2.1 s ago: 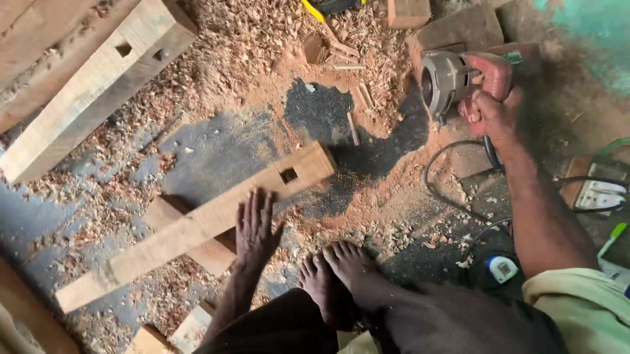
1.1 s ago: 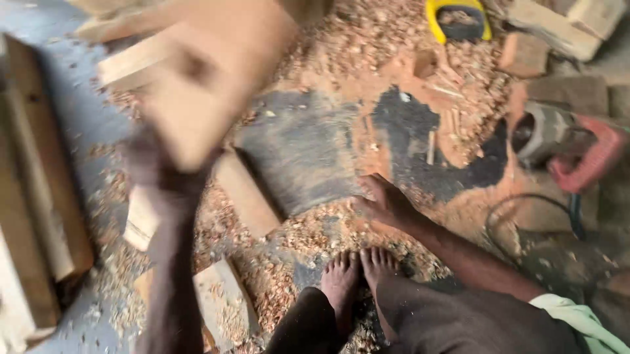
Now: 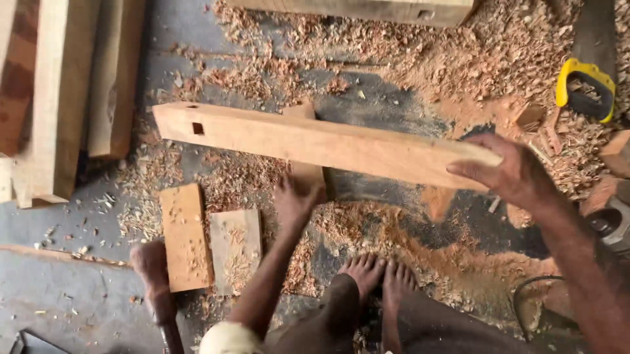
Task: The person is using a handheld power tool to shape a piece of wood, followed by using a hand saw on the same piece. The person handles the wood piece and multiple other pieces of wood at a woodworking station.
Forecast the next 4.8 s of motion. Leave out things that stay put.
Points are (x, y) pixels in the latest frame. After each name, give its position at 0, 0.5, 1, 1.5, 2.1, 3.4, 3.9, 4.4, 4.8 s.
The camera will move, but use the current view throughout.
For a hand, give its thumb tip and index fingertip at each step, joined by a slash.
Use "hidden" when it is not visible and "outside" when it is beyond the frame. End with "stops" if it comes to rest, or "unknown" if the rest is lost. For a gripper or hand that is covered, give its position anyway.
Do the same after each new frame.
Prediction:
red and grey power saw: (612, 221) (612, 221) (612, 221) outside (519, 229) (509, 197) (509, 180) (544, 153) (534, 197)
short wooden support block: (305, 167) (376, 171) (396, 186) stops
left hand: (322, 188)/(281, 174) (375, 217)/(348, 180) (318, 171)/(314, 123) (411, 175)/(404, 124) (408, 147)/(389, 136) (409, 151)/(395, 138) (408, 154)/(392, 142) (351, 161)/(356, 111) (358, 181)/(358, 133)
right hand: (455, 176)/(462, 154) (455, 161)/(469, 120) outside outside (537, 242)/(541, 211) (501, 215)/(503, 207) (500, 188)/(504, 181) (563, 151)/(569, 126) (569, 204)/(568, 190)

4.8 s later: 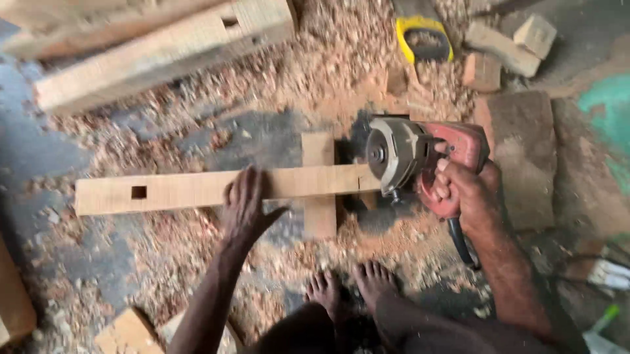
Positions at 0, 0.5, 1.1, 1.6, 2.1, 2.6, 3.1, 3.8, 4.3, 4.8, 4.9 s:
pinkish mortised wooden leg: (236, 188) (227, 184) (223, 187) (228, 188) (237, 204) (234, 219) (229, 221) (227, 222) (224, 233) (206, 247) (201, 242)
red and grey power saw: (426, 159) (404, 202) (390, 182) (375, 116) (427, 172) (411, 251) (394, 213) (412, 160) (554, 165) (516, 162) (510, 156)
left hand: (284, 213)/(257, 173) (297, 189)/(267, 155) (302, 177)/(271, 161) (305, 176)/(273, 156) (303, 205)/(275, 182) (297, 222)/(275, 179) (303, 223)/(280, 185) (299, 224)/(279, 183) (283, 214)/(270, 204) (269, 230)/(237, 199) (266, 227)/(232, 196)
right hand: (446, 164)/(441, 149) (408, 207)/(403, 179) (395, 189)/(393, 187) (380, 127)/(375, 105) (433, 175)/(431, 171) (413, 236)/(406, 221) (403, 201)/(404, 193) (397, 161)/(392, 139) (524, 161)/(522, 140) (514, 166)/(510, 143) (510, 160)/(508, 142)

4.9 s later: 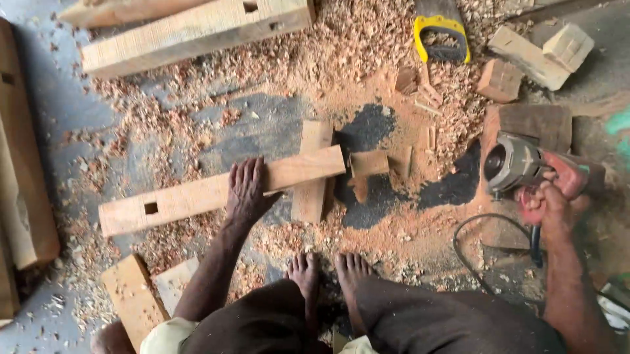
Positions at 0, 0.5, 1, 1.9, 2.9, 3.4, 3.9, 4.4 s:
pinkish mortised wooden leg: (222, 192) (285, 177) (195, 197) (140, 99) (235, 45) stops
yellowish mortised wooden leg: (25, 148) (25, 148) (25, 148) (25, 148) (25, 148) (25, 148) (25, 148) outside
red and grey power saw: (538, 172) (552, 172) stops
short wooden support block: (313, 185) (313, 185) (313, 185) (313, 185) (352, 144) (336, 143) (348, 149) (366, 146)
small pale wood offcut: (369, 163) (369, 163) (357, 142) (590, 88) stops
left hand: (282, 195)/(258, 158) (337, 196)/(323, 152) (237, 215)/(207, 181) (342, 294)/(332, 259) (160, 232)/(156, 231) (124, 265)/(97, 276) (87, 218)/(45, 238) (136, 191)/(100, 205)
right hand: (544, 184)/(547, 166) (439, 207)/(438, 200) (354, 157)/(352, 143) (409, 186)/(409, 164) (345, 206)/(329, 173) (350, 193)/(339, 167) (370, 175)/(369, 149) (394, 171)/(399, 153)

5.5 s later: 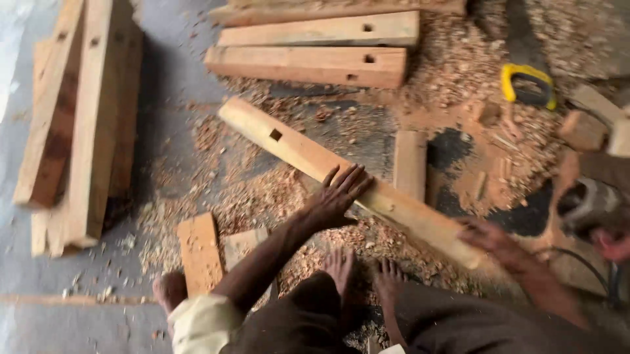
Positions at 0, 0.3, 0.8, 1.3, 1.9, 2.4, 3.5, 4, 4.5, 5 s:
yellowish mortised wooden leg: (352, 185) (469, 121) (330, 128) (343, 168) (322, 153) (341, 152) (327, 153) (326, 156) (326, 155) (320, 155)
red and grey power saw: (596, 214) (596, 214) (596, 214) (596, 214) (605, 219) (586, 214) (514, 223) (497, 215) (499, 207) (502, 190)
left hand: (359, 229)/(371, 178) (431, 153)/(440, 104) (300, 91)/(275, 86) (322, 186)/(298, 163) (372, 187)/(365, 133) (312, 235)/(305, 201) (394, 186)/(389, 140) (409, 189)/(390, 142) (416, 176)/(388, 139) (416, 177)/(389, 141)
right hand: (461, 232)/(452, 222) (626, 119)/(625, 107) (514, 169)/(481, 163) (489, 190)/(462, 198) (629, 230)/outside (586, 231)/(590, 220) (512, 229)/(517, 209) (483, 228)/(489, 211) (481, 223)/(485, 211) (481, 203)/(486, 198)

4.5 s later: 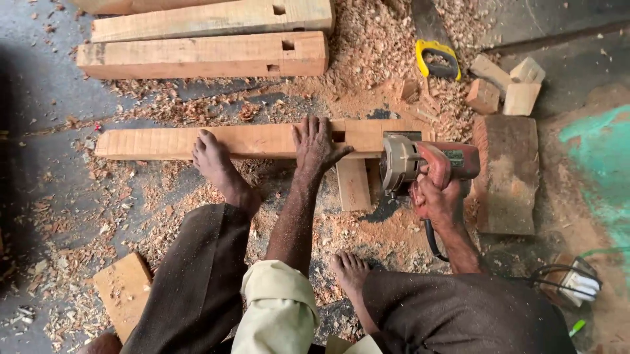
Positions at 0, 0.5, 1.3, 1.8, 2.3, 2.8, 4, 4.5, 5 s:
yellowish mortised wooden leg: (258, 141) (252, 141) (251, 137) (263, 131) (251, 151) (251, 152) (253, 147) (245, 149) (245, 156)
red and grey power saw: (428, 165) (428, 151) (423, 121) (447, 99) (434, 171) (428, 161) (446, 134) (418, 195) (420, 180)
left hand: (354, 149)/(321, 115) (354, 150)/(323, 116) (352, 148)/(322, 114) (330, 137)/(326, 108) (340, 166)/(328, 119) (339, 163)/(330, 123) (332, 161)/(331, 130) (335, 181)/(332, 128) (335, 181)/(329, 128)
right hand: (422, 181)/(422, 170) (418, 163)/(420, 159) (414, 126)/(414, 123) (458, 91)/(459, 71) (442, 177)/(438, 160) (418, 175)/(419, 159) (460, 132)/(458, 109) (424, 201)/(424, 192) (411, 193)/(412, 187)

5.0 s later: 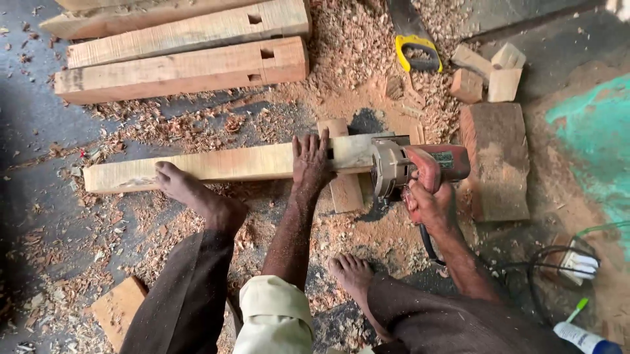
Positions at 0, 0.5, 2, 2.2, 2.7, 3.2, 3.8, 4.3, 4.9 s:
yellowish mortised wooden leg: (241, 163) (239, 163) (241, 166) (240, 166) (235, 168) (249, 167) (246, 136) (271, 170) (270, 148)
red and grey power saw: (418, 167) (416, 144) (427, 166) (424, 163) (417, 143) (420, 92) (505, 151) (510, 146) (501, 147)
left hand: (335, 178)/(324, 126) (337, 175)/(324, 129) (338, 176)/(322, 130) (338, 177)/(323, 129) (337, 173)/(323, 129) (337, 179)/(324, 135) (326, 148)/(304, 99) (346, 176)/(327, 134) (342, 140)/(312, 121)
right hand: (415, 184)/(415, 178) (411, 156)/(410, 152) (426, 181)/(425, 169) (422, 179)/(417, 158) (415, 154)/(414, 147) (424, 95)/(422, 71) (517, 149)/(516, 135) (523, 148)/(546, 133) (406, 63)/(402, 49)

